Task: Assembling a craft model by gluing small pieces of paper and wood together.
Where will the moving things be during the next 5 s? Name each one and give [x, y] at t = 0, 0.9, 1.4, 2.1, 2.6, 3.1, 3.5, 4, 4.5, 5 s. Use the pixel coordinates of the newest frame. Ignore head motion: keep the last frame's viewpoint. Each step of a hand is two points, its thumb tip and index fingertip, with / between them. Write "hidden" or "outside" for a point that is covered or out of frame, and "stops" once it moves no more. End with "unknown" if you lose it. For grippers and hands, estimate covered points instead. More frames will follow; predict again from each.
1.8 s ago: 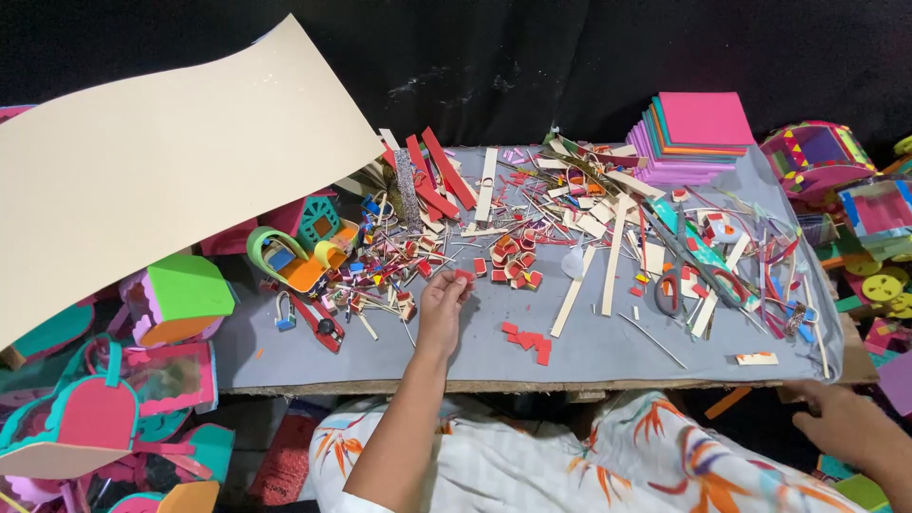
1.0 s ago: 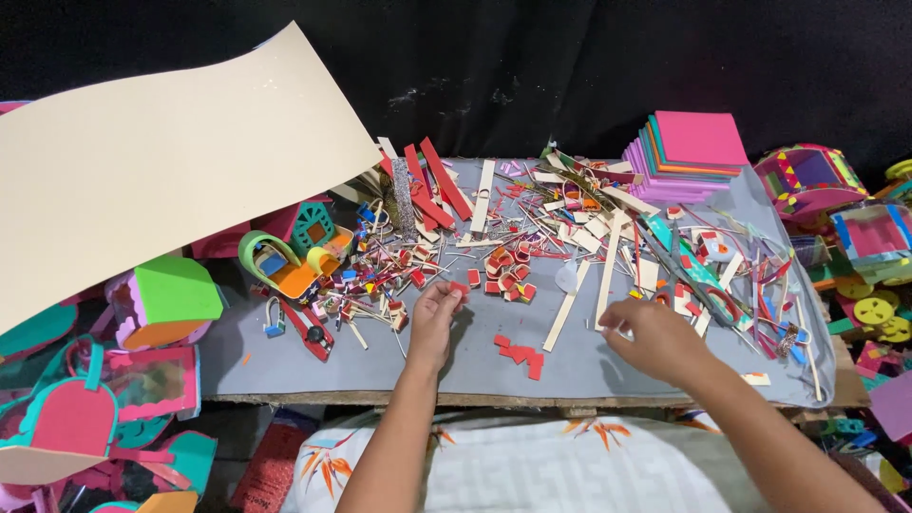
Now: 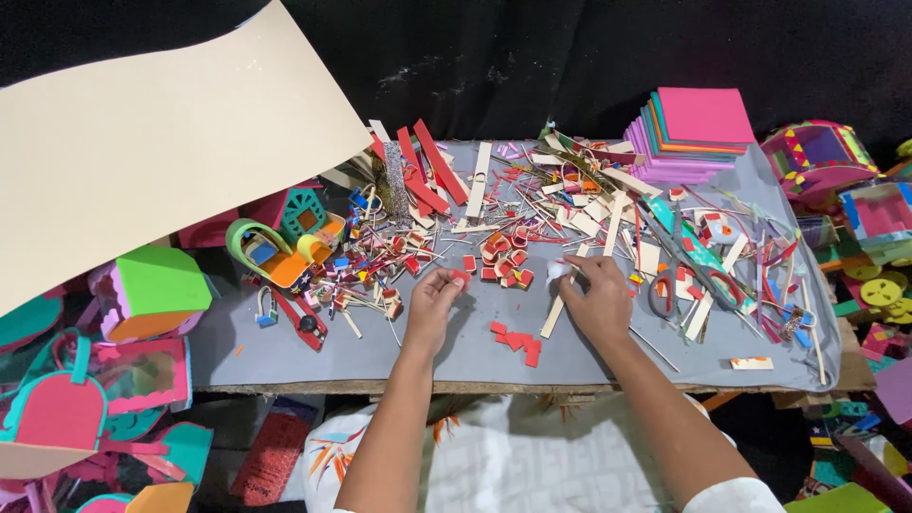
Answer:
right hand: [564, 277]/[566, 258] [553, 276]/[562, 265] [549, 273]/[561, 264] [560, 273]/[568, 258] [564, 274]/[571, 256] [549, 263]/[554, 252] [552, 258]/[554, 252] [560, 261]/[557, 257] stops

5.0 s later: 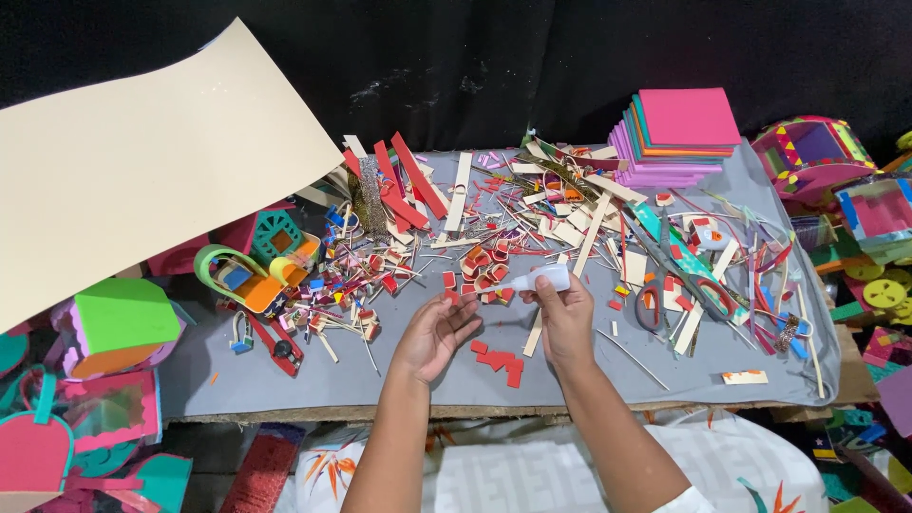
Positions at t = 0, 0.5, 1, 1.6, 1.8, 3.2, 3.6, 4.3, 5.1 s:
small white glue bottle: [547, 279] [548, 281] [547, 282] [548, 284] [545, 285] [545, 285] [551, 280] [564, 256] [536, 258]
right hand: [539, 275]/[537, 268] [539, 276]/[537, 269] [538, 278]/[538, 270] [537, 280]/[537, 273] [534, 281]/[536, 273] [533, 282]/[534, 275] [537, 280]/[542, 269] [562, 260]/[591, 235] [596, 280]/[596, 272]

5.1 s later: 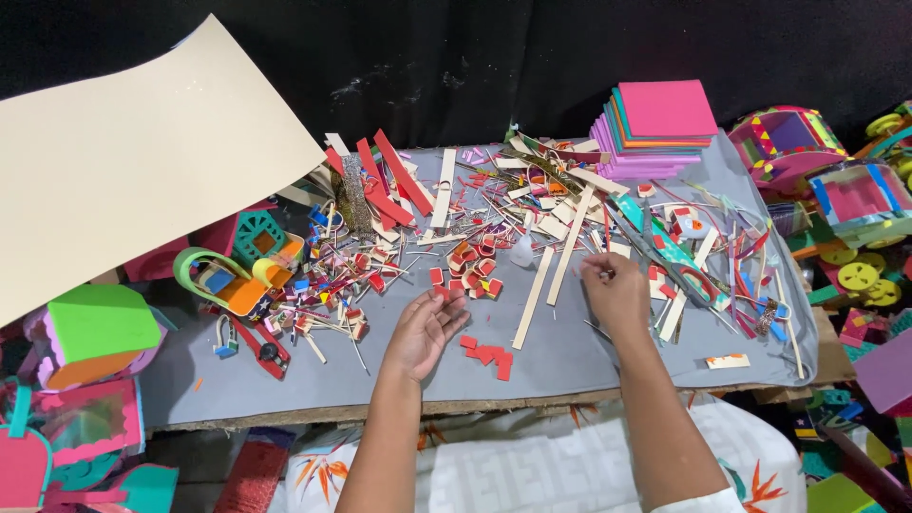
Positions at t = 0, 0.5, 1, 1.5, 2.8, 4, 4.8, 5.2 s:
cream strip with green and yellow backing: [533, 298] [533, 298] [550, 286] [588, 257] [518, 293] [517, 291] [485, 250] [470, 233]
right hand: [582, 272]/[583, 265] [552, 290]/[562, 294] [561, 303]/[557, 306] [551, 294]/[551, 292] [461, 305]/[467, 298] [461, 299]/[467, 292] [466, 294]/[478, 289] [462, 299]/[465, 284]

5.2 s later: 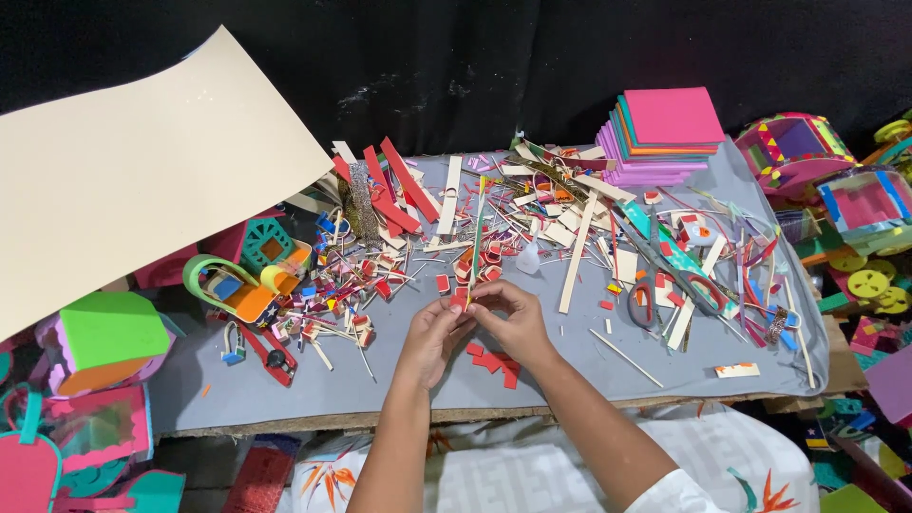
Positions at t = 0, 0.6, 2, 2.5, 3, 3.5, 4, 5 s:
small red foam square: [457, 302] [458, 303] [458, 305] [463, 310] [461, 307] [466, 315] stops
cream strip with green and yellow backing: [476, 244] [474, 243] [460, 245] [481, 251] [496, 281] [466, 256] [456, 258] [443, 267]

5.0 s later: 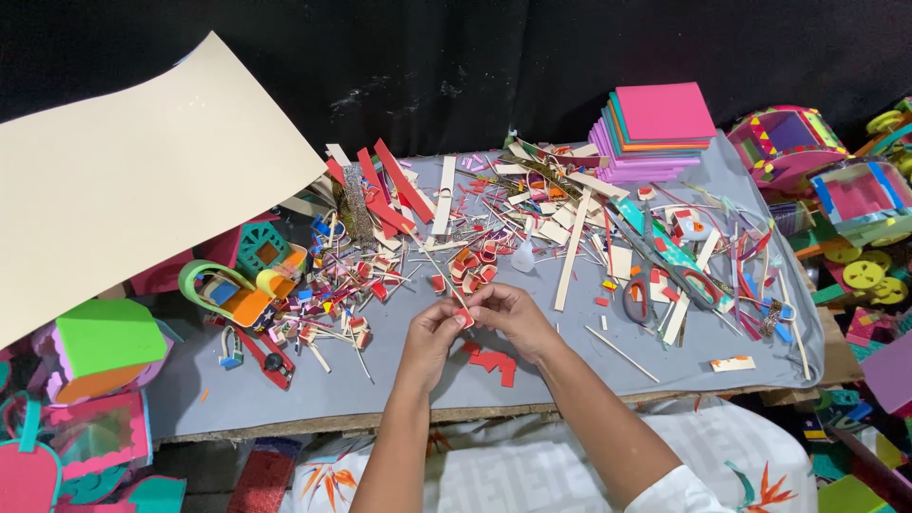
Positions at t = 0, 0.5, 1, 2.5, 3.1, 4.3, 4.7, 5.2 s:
cream strip with green and yellow backing: [437, 268] [432, 276] [433, 281] [498, 280] [480, 279] [446, 282] [444, 282] [436, 285]

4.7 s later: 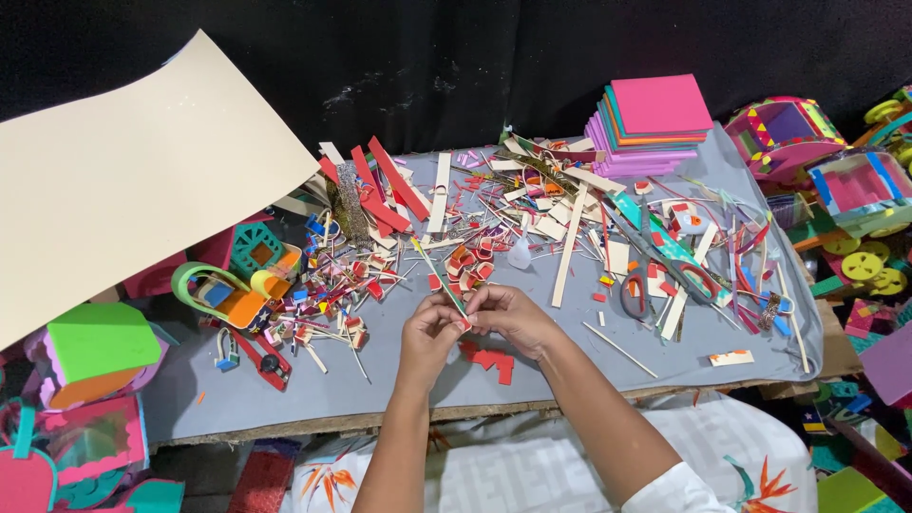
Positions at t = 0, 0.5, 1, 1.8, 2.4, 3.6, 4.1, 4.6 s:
small red foam square: [463, 323] [461, 326] [460, 325] [452, 321] [454, 311] [456, 305] stops
cream strip with green and yellow backing: [440, 279] [431, 282] [431, 285] [412, 287] [422, 280] [504, 283] [497, 278] [497, 277]
left hand: [464, 324]/[462, 323] [462, 326]/[462, 327] [460, 326]/[461, 327] [451, 318]/[452, 321] [452, 315]/[455, 315] [459, 311]/[452, 301] stops
right hand: [465, 320]/[464, 309] [461, 324]/[461, 313] [463, 324]/[461, 314] [454, 330]/[451, 310] [462, 324]/[458, 301] [477, 292]/[477, 278] [600, 262]/[608, 244] [674, 281]/[683, 275]

